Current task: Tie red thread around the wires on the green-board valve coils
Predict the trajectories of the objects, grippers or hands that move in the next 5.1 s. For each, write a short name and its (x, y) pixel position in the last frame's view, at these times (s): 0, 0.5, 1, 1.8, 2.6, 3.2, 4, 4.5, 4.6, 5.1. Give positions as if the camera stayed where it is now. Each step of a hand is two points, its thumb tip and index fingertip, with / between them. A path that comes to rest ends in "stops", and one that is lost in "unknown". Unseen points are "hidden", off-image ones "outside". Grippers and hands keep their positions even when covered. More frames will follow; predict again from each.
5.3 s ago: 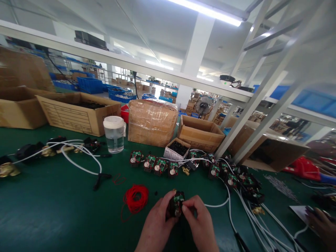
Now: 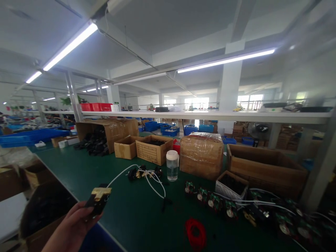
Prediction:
black valve coil with green board and white cable: (97, 202) (153, 239) outside outside outside outside stops
short piece of red thread: hidden hidden hidden hidden hidden hidden (208, 227) outside outside outside

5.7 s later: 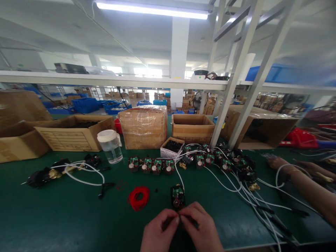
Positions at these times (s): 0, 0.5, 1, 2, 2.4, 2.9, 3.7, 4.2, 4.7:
short piece of red thread: (179, 216) (180, 202) (178, 192) (177, 190) (178, 189) (179, 189) stops
left hand: (178, 219)/(180, 222) (174, 205)/(177, 204) (174, 192)/(174, 195) (172, 190)/(172, 193) (173, 189)/(172, 190) (175, 188)/(177, 187) (175, 188)/(179, 188) stops
right hand: (183, 217)/(178, 217) (186, 202)/(184, 203) (185, 192)/(183, 196) (184, 189)/(182, 191) (185, 189)/(183, 192) (186, 189)/(184, 192) (185, 188)/(184, 188) stops

